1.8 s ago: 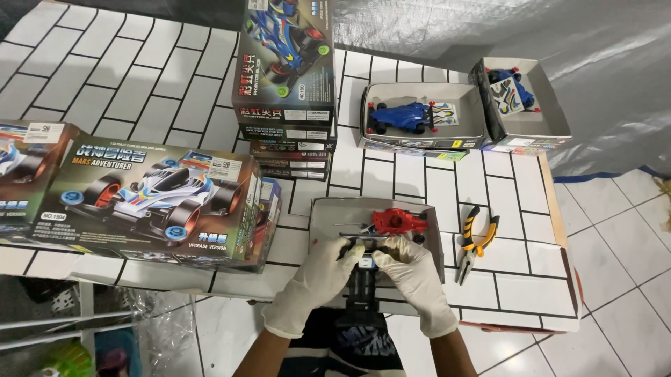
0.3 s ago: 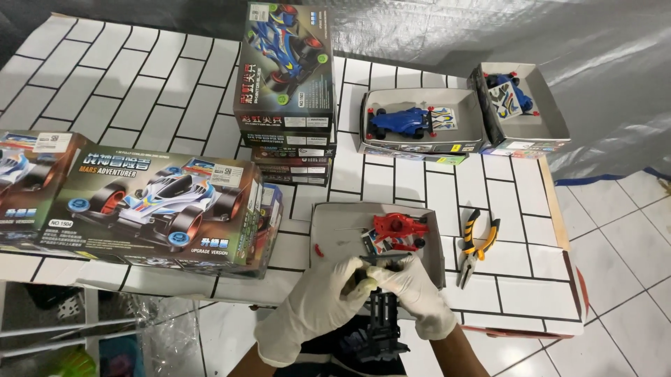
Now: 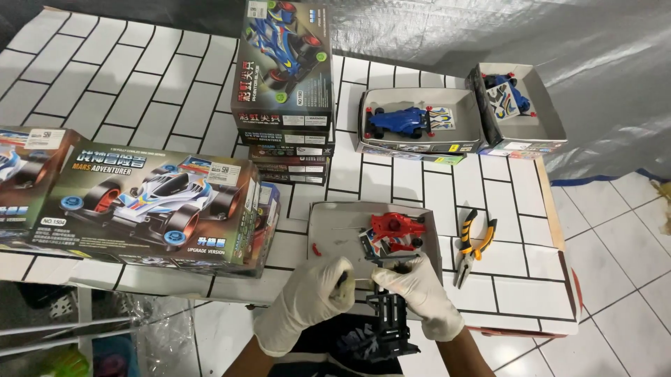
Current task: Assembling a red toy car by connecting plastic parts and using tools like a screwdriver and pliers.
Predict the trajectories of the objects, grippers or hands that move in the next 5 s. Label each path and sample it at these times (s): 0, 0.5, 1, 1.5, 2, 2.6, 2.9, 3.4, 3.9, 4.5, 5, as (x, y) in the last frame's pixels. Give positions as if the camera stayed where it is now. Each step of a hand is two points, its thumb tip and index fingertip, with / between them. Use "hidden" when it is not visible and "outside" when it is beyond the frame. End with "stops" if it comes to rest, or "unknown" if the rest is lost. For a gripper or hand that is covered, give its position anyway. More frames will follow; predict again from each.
black toy car chassis: (390, 312) (391, 244) (374, 233) (357, 248) stops
thin metal axle with wheel: (358, 280) (334, 276) (323, 265) (305, 251) (370, 276) (359, 276) (359, 272) (345, 251) (368, 287) (369, 272) (363, 271)
left hand: (343, 274)/(340, 285) (304, 273)/(317, 279) (301, 262)/(314, 242) (314, 249)/(316, 225) (355, 271)/(366, 267) (354, 279)/(363, 291) (356, 275)/(345, 309) (328, 281)/(331, 265) (314, 277)/(315, 296) (368, 277)/(373, 272) (358, 277)/(361, 278)
right hand: (371, 271)/(373, 270) (348, 234)/(384, 219) (340, 230)/(354, 225) (381, 216)/(369, 216) (373, 281)/(381, 263) (356, 290)/(359, 277) (361, 281)/(363, 269) (355, 275)/(343, 264) (375, 302)/(366, 297) (368, 281)/(373, 268) (369, 287)/(366, 277)

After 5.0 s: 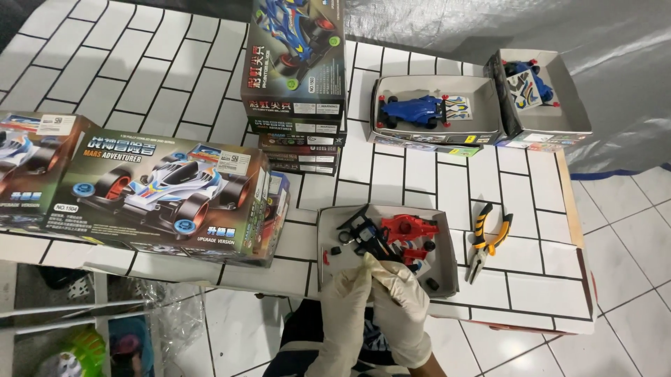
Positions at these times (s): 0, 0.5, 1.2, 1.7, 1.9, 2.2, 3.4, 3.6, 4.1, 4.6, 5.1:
black toy car chassis: (371, 239) (371, 239) (372, 246) (367, 267) (373, 267) (376, 268) (359, 264) (354, 258) (361, 260) (354, 258) (351, 252)
thin metal axle with wheel: (372, 262) (351, 262) (391, 230) (369, 236) hidden hidden hidden (385, 246) (377, 254) (372, 253) hidden
left hand: (368, 267)/(371, 269) (358, 275)/(354, 257) (368, 244)/(368, 227) (363, 253)/(362, 259) (361, 256)/(360, 264) (364, 256)/(362, 263) (348, 261)/(351, 263) (342, 256)/(345, 257) (350, 251)/(355, 242) (348, 251)/(349, 248) (346, 254)/(337, 261)
right hand: (378, 278)/(375, 267) (377, 263)/(355, 262) (380, 237)/(384, 234) (379, 250)/(360, 235) (373, 254)/(359, 236) (373, 255)/(361, 244) (366, 257)/(357, 251) (379, 251)/(382, 252) (366, 246)/(364, 244) (369, 248)/(366, 249) (357, 252)/(363, 252)

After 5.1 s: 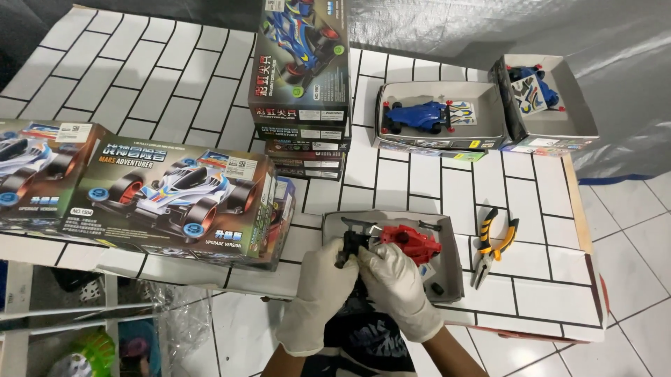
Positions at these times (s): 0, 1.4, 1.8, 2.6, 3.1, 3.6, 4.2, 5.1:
black toy car chassis: (354, 257) (344, 240) (364, 241) (352, 239) (391, 246) (393, 263) stops
yellow and black pliers: (491, 247) (491, 247) (491, 247) (491, 247) (491, 247) (491, 247) (490, 248) (449, 302)
thin metal axle with wheel: hidden (441, 241) (439, 243) (388, 259) (442, 241) (421, 242) (387, 243) (388, 258)
left hand: (350, 259)/(341, 266) (368, 233)/(376, 234) (351, 232)/(366, 231) (347, 224)/(339, 205) (390, 238)/(394, 220) (428, 254)/(429, 235) (391, 243)/(396, 244) (388, 269)/(390, 257)
right hand: (360, 257)/(367, 257) (443, 246)/(438, 232) (435, 242)/(431, 235) (378, 263)/(374, 244) (425, 239)/(428, 233) (428, 246)/(428, 241) (498, 238)/(481, 218) (457, 318)/(460, 292)

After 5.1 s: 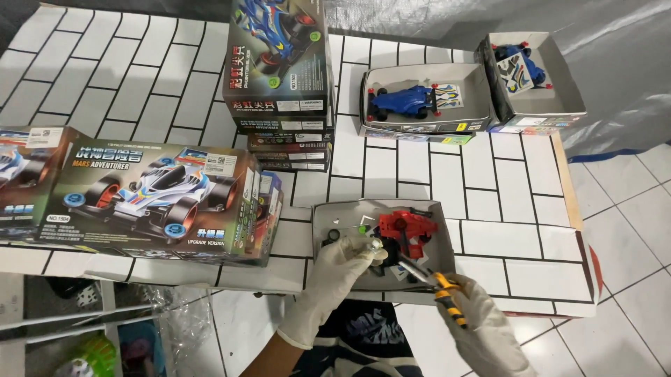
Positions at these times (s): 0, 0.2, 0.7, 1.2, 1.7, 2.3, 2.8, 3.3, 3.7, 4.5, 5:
yellow and black pliers: (440, 287) (417, 281) (411, 283) (399, 290) (400, 292) (408, 292) (407, 294) (411, 293) (402, 295) (402, 289) (398, 290)
thin metal axle with wheel: (374, 247) (371, 252) (365, 257) (362, 255) (365, 258) (365, 263) (368, 265) (368, 268) (366, 264) (368, 257) (371, 255)
left hand: (375, 258)/(376, 246) (372, 266)/(374, 250) (370, 268)/(372, 250) (371, 261)/(371, 244) (372, 265)/(371, 250) (376, 271)/(384, 256) (378, 268)/(385, 261) (376, 276)/(385, 265) (377, 269)/(379, 255) (376, 264)/(380, 254) (380, 261)/(382, 253)
right hand: (448, 302)/(451, 277) (418, 298)/(421, 273) (440, 312)/(422, 281) (400, 311)/(405, 313) (417, 329)/(398, 305) (438, 322)/(424, 287) (420, 324)/(414, 288) (432, 324)/(423, 285) (408, 327)/(409, 292) (409, 323)/(411, 300) (402, 325)/(391, 298)

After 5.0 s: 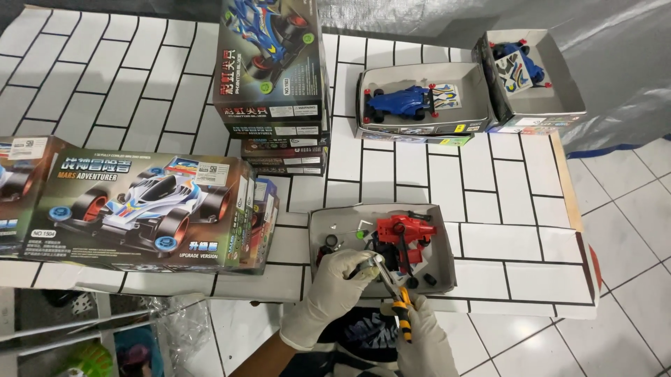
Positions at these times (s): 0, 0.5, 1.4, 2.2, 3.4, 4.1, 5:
black toy car chassis: (385, 258) (385, 258) (385, 258) (385, 258) (334, 281) hidden (345, 249)
yellow and black pliers: (398, 297) (418, 290) (472, 238) stops
open cardboard parts tray: (381, 249) (381, 249) (379, 253) (377, 257) (373, 255) (359, 264) (365, 244)
Mars Adventurer box lid: hidden hidden hidden hidden hidden (397, 218) (474, 317)
red toy car body: (405, 231) (405, 231) (405, 231) (405, 231) (378, 220) hidden (374, 220)
left hand: (379, 269)/(382, 261) (376, 258)/(380, 241) (357, 290)/(323, 238) (361, 302)/(313, 235) (305, 294)/(297, 246) (316, 263)/(316, 237) (340, 303)/(348, 253)
right hand: (403, 332)/(391, 304) (416, 315)/(403, 308) (446, 254)/(448, 242) (447, 263)/(448, 258) (483, 209)/(458, 219) (481, 256)/(475, 220) (481, 269)/(479, 259)

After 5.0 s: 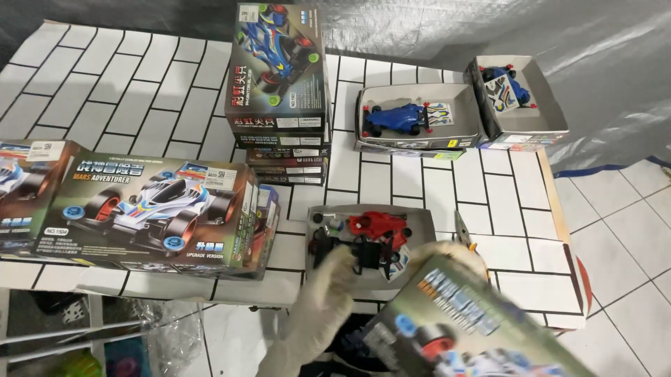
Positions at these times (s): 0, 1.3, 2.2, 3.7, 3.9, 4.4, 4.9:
open cardboard parts tray: (371, 246) (371, 283) (317, 247) hidden hidden hidden hidden
Mars Adventurer box lid: (472, 330) (378, 243) (382, 241) (400, 304) (402, 305) (397, 301) (376, 351)
left hand: (348, 300)/(353, 258) (330, 283)/(315, 247) (324, 286)/(310, 248) (313, 277)/(339, 272) (313, 276)/(334, 268) (308, 281)/(319, 264) (341, 296)/(364, 288)
right hand: (478, 282)/(476, 272) (430, 241)/(430, 236) (434, 236)/(428, 247) (462, 272)/(456, 270) (464, 272)/(455, 270) (458, 271)/(452, 271) (437, 342)/(423, 315)

